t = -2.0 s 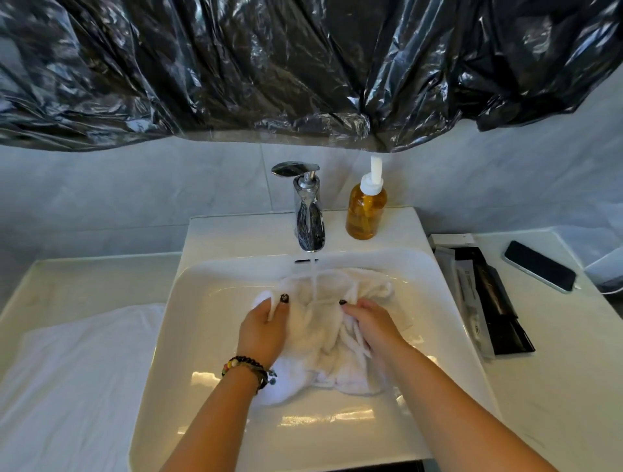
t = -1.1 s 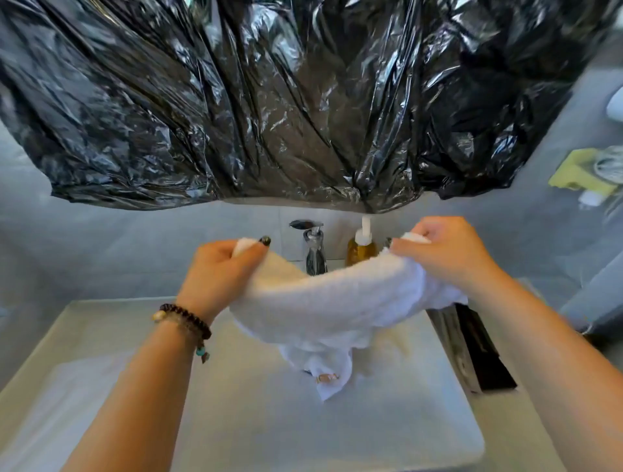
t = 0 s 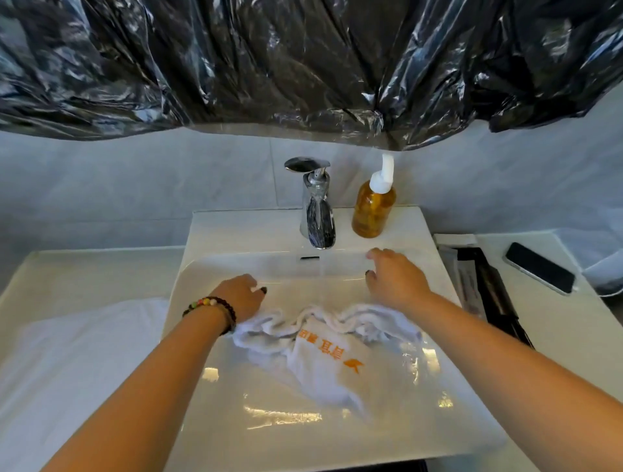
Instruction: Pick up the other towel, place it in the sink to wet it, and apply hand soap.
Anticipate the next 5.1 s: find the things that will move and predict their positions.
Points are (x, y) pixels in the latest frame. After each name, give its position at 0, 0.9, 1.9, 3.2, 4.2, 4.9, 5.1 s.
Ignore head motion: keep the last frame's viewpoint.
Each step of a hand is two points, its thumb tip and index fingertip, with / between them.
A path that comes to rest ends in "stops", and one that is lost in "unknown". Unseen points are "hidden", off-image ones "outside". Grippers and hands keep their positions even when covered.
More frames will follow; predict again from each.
white towel with orange logo: (323, 348) (322, 319) (309, 317) (315, 318) (314, 320) (309, 331) (308, 327)
left hand: (272, 284)/(260, 288) (308, 289)/(296, 299) (289, 313)/(283, 312) (300, 322)/(294, 310) (299, 319)/(294, 308) (266, 285)/(268, 303) (282, 305)/(282, 297)
right hand: (368, 269)/(367, 255) (316, 299)/(331, 297) (320, 315)/(331, 300) (312, 301)/(326, 307) (319, 311)/(333, 303) (352, 273)/(358, 276) (333, 322)/(332, 303)

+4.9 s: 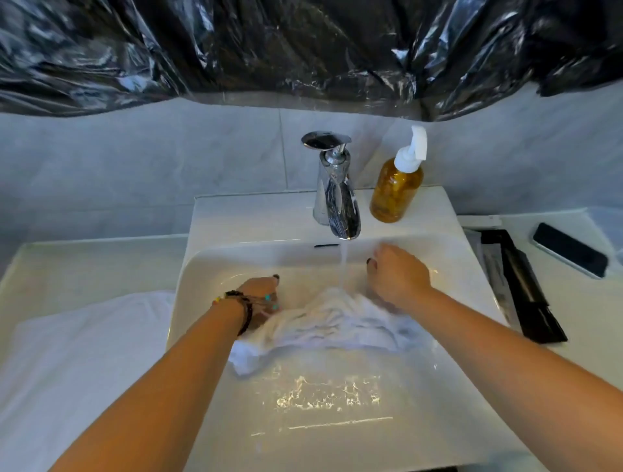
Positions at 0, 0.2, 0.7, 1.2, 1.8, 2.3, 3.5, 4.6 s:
white towel with orange logo: (326, 324) (326, 321) (330, 306) (336, 312) (366, 329) (425, 347) (340, 399) hidden
left hand: (277, 276)/(280, 294) (297, 298)/(296, 289) (313, 292)/(305, 302) (298, 290)/(306, 304) (359, 290)/(335, 283) (478, 240)/(457, 197) (346, 364)/(307, 315) unknown
right hand: (372, 261)/(378, 265) (354, 316)/(351, 294) (334, 287)/(344, 293) (372, 279)/(371, 292) (467, 178)/(524, 229) (420, 347)/(409, 259) (388, 338)/(403, 346) unknown

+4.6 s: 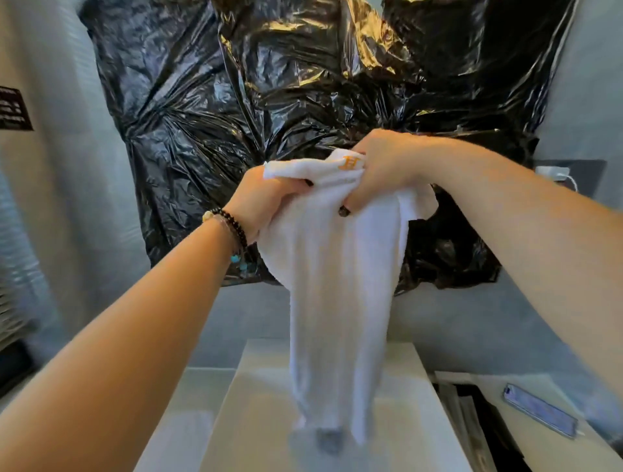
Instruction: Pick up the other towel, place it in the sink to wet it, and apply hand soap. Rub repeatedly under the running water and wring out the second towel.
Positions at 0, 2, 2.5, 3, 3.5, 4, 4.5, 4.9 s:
white towel with orange logo: (339, 282) (332, 447) (335, 445) (330, 443) (335, 432) (337, 374) (337, 373) (319, 376)
left hand: (309, 194)/(318, 178) (294, 409)/(301, 445) (273, 408)/(286, 424) (280, 418)/(275, 437) (265, 377)/(262, 375) (250, 324)/(256, 317) (302, 276)/(304, 285) (324, 293)/(325, 284)
right hand: (346, 210)/(357, 192) (373, 397)/(360, 417) (368, 418)/(378, 444) (372, 423)/(373, 420) (399, 377)/(400, 368) (402, 302)/(436, 315) (356, 270)/(381, 279) (341, 299)/(334, 266)

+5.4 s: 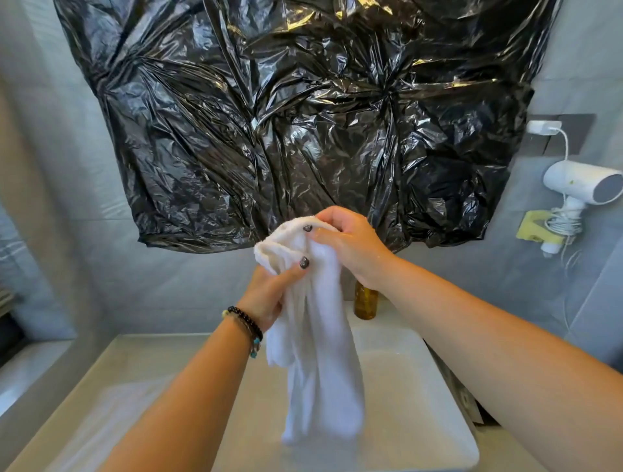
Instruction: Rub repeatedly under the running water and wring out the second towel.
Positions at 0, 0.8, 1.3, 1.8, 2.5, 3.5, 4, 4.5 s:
white towel with orange logo: (316, 331) (352, 343) (331, 370) (326, 403) (323, 388) (332, 380) (333, 369) (330, 350)
left hand: (313, 264)/(312, 247) (335, 333)/(332, 319) (345, 366)/(328, 340) (344, 366)/(352, 382) (349, 374)/(341, 365) (350, 375)/(347, 371) (341, 351)/(339, 360) (330, 322)/(340, 338)
right hand: (309, 232)/(310, 229) (387, 348)/(401, 346) (339, 369)/(325, 360) (343, 388)/(317, 343) (340, 356)/(326, 346) (313, 339)/(317, 339) (310, 320)/(315, 327) (328, 376)/(348, 325)

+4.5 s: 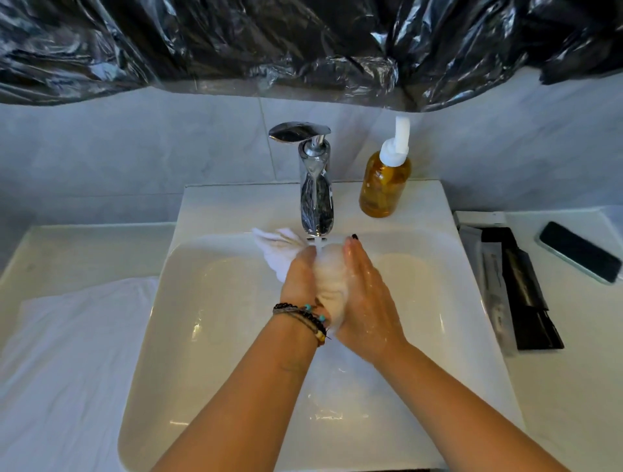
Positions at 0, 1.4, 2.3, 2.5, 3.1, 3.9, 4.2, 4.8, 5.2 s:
white towel with orange logo: (316, 277) (304, 278) (271, 269) (255, 280) (238, 301) (187, 321) (191, 319) (231, 319) (231, 322)
left hand: (317, 236)/(334, 252) (306, 253)/(311, 265) (287, 267)/(288, 260) (271, 276)/(274, 272) (253, 289)/(253, 285) (213, 309)/(198, 301) (209, 312)/(193, 306) (256, 310)/(238, 304) (255, 312)/(237, 307)
right hand: (312, 312)/(348, 239) (323, 294)/(326, 254) (291, 328)/(294, 305) (299, 347)/(309, 294) (305, 261)/(295, 257) (264, 282)/(270, 263) (245, 393)/(241, 345) (303, 312)/(300, 292) (301, 321)/(298, 297)

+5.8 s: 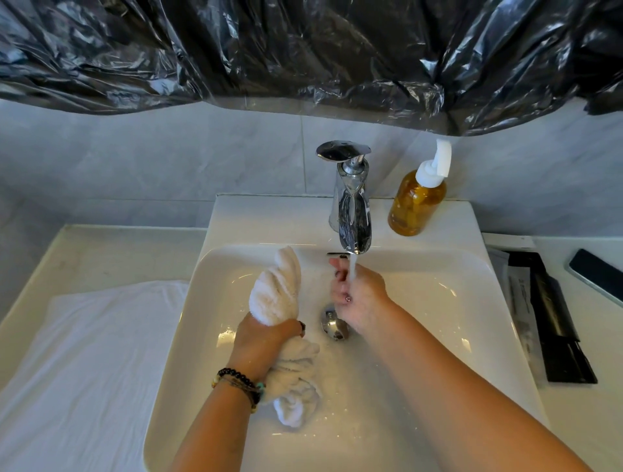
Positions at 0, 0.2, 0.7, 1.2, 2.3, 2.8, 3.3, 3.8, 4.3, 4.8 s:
white towel with orange logo: (284, 339) (317, 322) (356, 284) (311, 281) (272, 278) (263, 285) (210, 280) (278, 294) (332, 290) (333, 309)
left hand: (307, 326)/(291, 323) (332, 315)/(327, 307) (361, 246)/(371, 264) (314, 250)/(311, 258) (297, 257)/(280, 251) (301, 273)/(282, 261) (257, 267)/(233, 256) (295, 269)/(290, 268) (346, 279)/(345, 276) (342, 286)/(338, 278)
right hand: (340, 268)/(329, 266) (350, 277)/(342, 286) (389, 300)/(377, 287) (341, 273)/(327, 289) (332, 269)/(332, 277) (394, 334)/(406, 298) (277, 339)/(274, 302) (356, 261)/(350, 274) (391, 276)/(385, 288) (342, 267)/(342, 259)

